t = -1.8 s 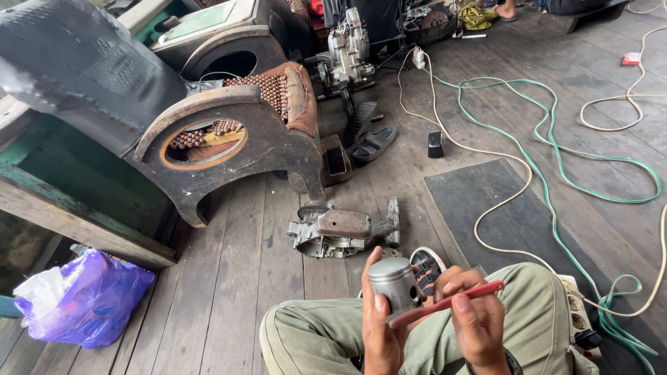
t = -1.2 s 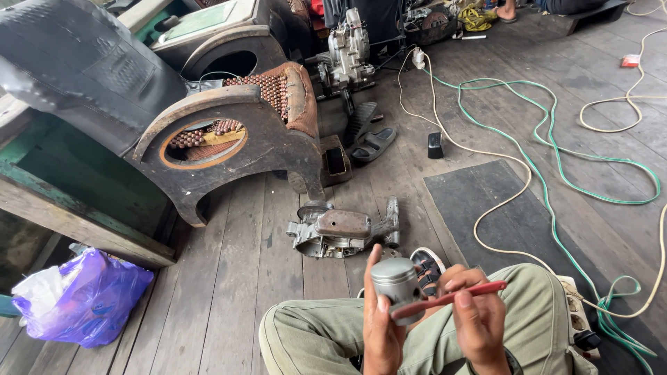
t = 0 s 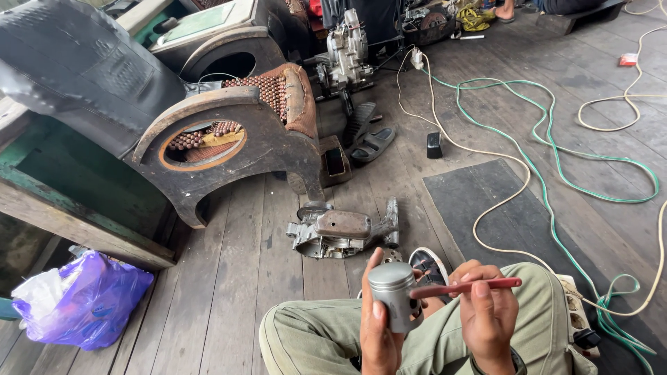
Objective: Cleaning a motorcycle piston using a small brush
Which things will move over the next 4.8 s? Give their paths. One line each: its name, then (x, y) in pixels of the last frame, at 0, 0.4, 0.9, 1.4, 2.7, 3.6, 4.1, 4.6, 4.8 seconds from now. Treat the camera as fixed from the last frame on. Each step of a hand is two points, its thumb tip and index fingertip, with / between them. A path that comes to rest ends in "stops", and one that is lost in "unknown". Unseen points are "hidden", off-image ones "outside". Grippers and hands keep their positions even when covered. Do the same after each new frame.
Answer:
red toothbrush: (466, 288) (462, 290) (455, 297) (460, 289) (465, 284) (460, 286) (462, 286) (459, 290) (453, 295)
left hand: (378, 300)/(378, 251) (381, 300)/(376, 252) (392, 302)/(384, 251) (384, 301)/(376, 251) (379, 299)/(384, 252) (400, 301)/(388, 252) (391, 296)/(383, 252) (407, 305)/(382, 254) (405, 305)/(390, 267)
right hand: (476, 287)/(465, 280) (474, 288)/(464, 283) (466, 294)/(453, 287) (470, 288)/(459, 281) (474, 282)/(462, 278) (469, 285)/(457, 281) (471, 287)/(461, 282) (471, 290)/(458, 285) (463, 293)/(450, 289)

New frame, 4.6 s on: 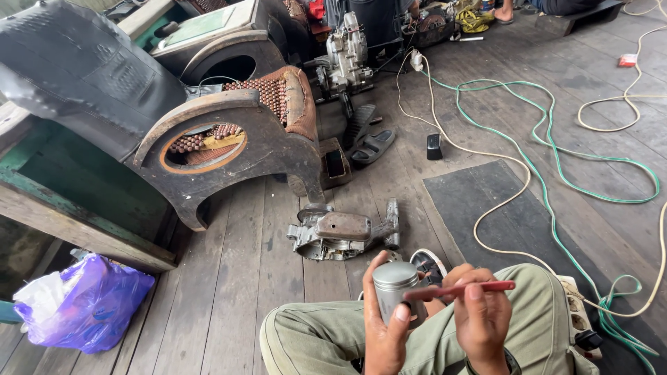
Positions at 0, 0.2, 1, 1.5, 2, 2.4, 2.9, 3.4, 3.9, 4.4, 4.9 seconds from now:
red toothbrush: (460, 290) (453, 295) (465, 289) (461, 293) (470, 288) (466, 286) (447, 294) (460, 285) (443, 295) (458, 282) (445, 293)
left hand: (407, 305)/(382, 254) (405, 305)/(390, 267) (400, 305)/(393, 266) (405, 300)/(398, 259) (391, 298)/(391, 255) (386, 291)/(391, 251) (382, 286)/(397, 251) (371, 288)/(389, 252) (377, 286)/(394, 253) (369, 289)/(389, 252) (378, 290)/(395, 254)
right hand: (471, 290)/(458, 285) (463, 293)/(450, 288) (475, 289)/(464, 283) (473, 294)/(462, 288) (479, 288)/(474, 282) (476, 286)/(469, 281) (455, 294)/(448, 292) (467, 285)/(461, 285) (452, 296)/(445, 296) (467, 284)/(458, 283) (455, 292)/(444, 290)

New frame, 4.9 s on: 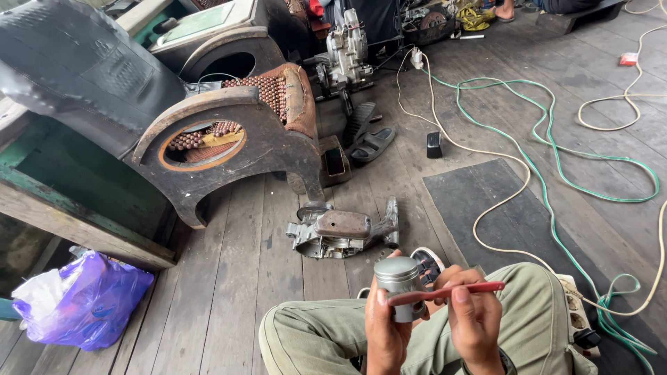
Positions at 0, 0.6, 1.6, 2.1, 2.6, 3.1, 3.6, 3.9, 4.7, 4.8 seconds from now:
red toothbrush: (446, 293) (451, 290) (461, 284) (456, 289) (452, 295) (455, 287) (443, 298) (444, 296) (452, 295) (452, 293)
left hand: (379, 289)/(396, 253) (377, 288)/(394, 253) (384, 290)/(397, 255) (379, 291)/(395, 255) (374, 290)/(396, 254) (368, 295)/(377, 252) (361, 292)/(377, 252) (362, 289)/(374, 248) (369, 288)/(387, 251) (367, 288)/(387, 251)
right hand: (456, 292)/(445, 290) (461, 288)/(449, 287) (470, 285)/(459, 282) (468, 288)/(456, 284) (461, 292)/(450, 287) (466, 284)/(456, 278) (452, 296)/(445, 295) (457, 292)/(452, 294) (461, 292)/(457, 298) (462, 289)/(456, 295)

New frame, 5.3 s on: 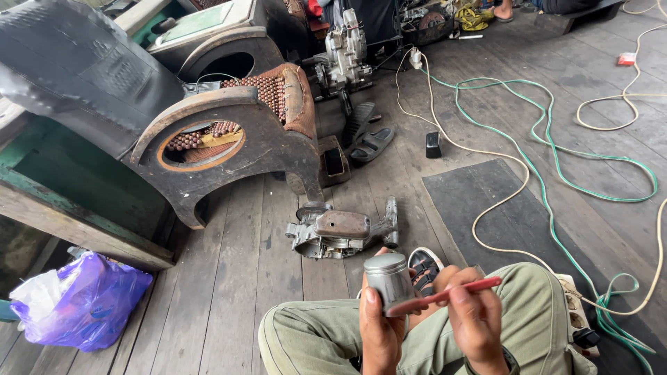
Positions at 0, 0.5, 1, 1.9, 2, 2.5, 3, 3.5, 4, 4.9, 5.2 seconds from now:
silver metal piston: (391, 284) (386, 284) (393, 286) (395, 289) (403, 291) (395, 289) (407, 292) (407, 291) (413, 293) (409, 291) (408, 287)
red toothbrush: (445, 296) (455, 291) (444, 293) (462, 284) (453, 293) (467, 281) (452, 295) (471, 282) (462, 293) stops
left hand: (367, 288)/(381, 250) (362, 292)/(378, 251) (370, 290)/(386, 251) (371, 294)/(389, 252) (380, 293)/(396, 255) (371, 294)/(389, 253) (383, 292)/(404, 255) (393, 294)/(400, 257) (404, 297)/(404, 256) (404, 300)/(394, 257) (410, 299)/(390, 256)
right hand: (457, 292)/(447, 294) (466, 287)/(457, 290) (455, 290)/(444, 291) (473, 283)/(463, 282) (463, 290)/(449, 291) (481, 280)/(469, 287) (464, 293)/(452, 289) (482, 281)/(473, 282) (473, 292)/(462, 290) (473, 293)/(464, 289) (478, 290)/(468, 287)

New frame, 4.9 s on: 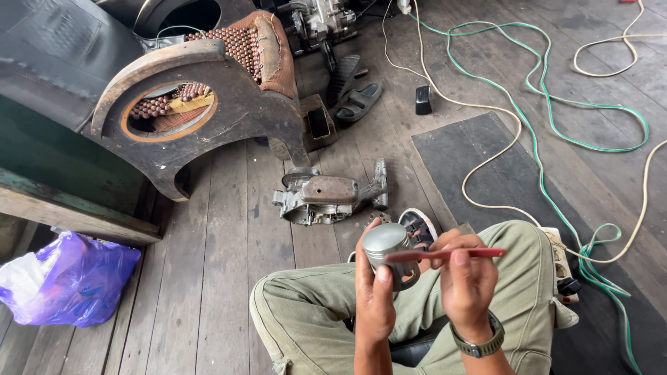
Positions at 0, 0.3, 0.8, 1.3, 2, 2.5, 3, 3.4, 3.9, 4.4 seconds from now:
silver metal piston: (391, 255) (390, 252) (395, 252) (389, 256) (388, 261) (384, 263) (393, 265) (394, 268) (398, 269) (403, 268)
red toothbrush: (445, 254) (449, 252) (443, 259) (447, 254) (443, 254) (445, 252) (442, 255) (443, 258) (464, 251) (449, 263)
left hand: (386, 266)/(375, 222) (392, 265)/(371, 221) (406, 269)/(376, 222) (386, 265)/(375, 221) (403, 276)/(381, 223) (390, 273)/(379, 225) (396, 276)/(393, 226) (396, 279)/(397, 227) (407, 286)/(392, 225) (405, 278)/(400, 226)
right hand: (455, 254)/(447, 250) (461, 250)/(450, 247) (455, 256)/(444, 253) (458, 253)/(449, 249) (454, 252)/(442, 248) (456, 249)/(443, 245) (452, 253)/(437, 247) (454, 255)/(438, 251) (477, 247)/(464, 245) (460, 259)/(446, 253)

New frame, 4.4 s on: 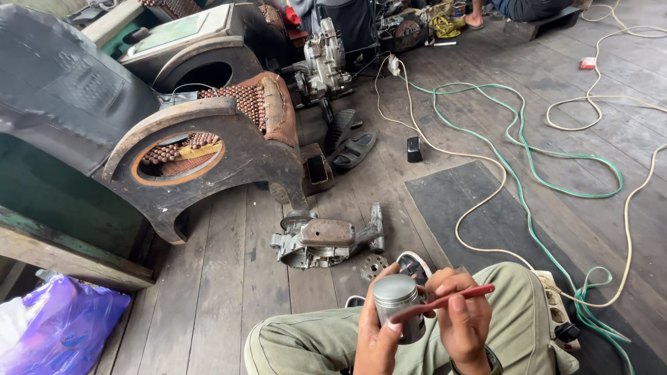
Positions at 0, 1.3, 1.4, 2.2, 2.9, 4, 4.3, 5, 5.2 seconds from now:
silver metal piston: (399, 307) (388, 301) (392, 301) (384, 301) (390, 303) (386, 303) (383, 301) (382, 303) (390, 304)
left hand: (401, 317)/(395, 266) (414, 317)/(376, 264) (416, 315)/(382, 264) (403, 313)/(374, 261) (404, 319)/(377, 267) (395, 314)/(372, 266) (405, 317)/(371, 265) (401, 314)/(374, 266) (411, 318)/(382, 266)
right hand: (453, 299)/(439, 293) (449, 295)/(438, 285) (439, 305)/(427, 292) (452, 290)/(440, 283) (459, 293)/(447, 286) (456, 294)/(449, 283) (456, 292)/(448, 284) (454, 292)/(444, 284) (440, 302)/(429, 291)

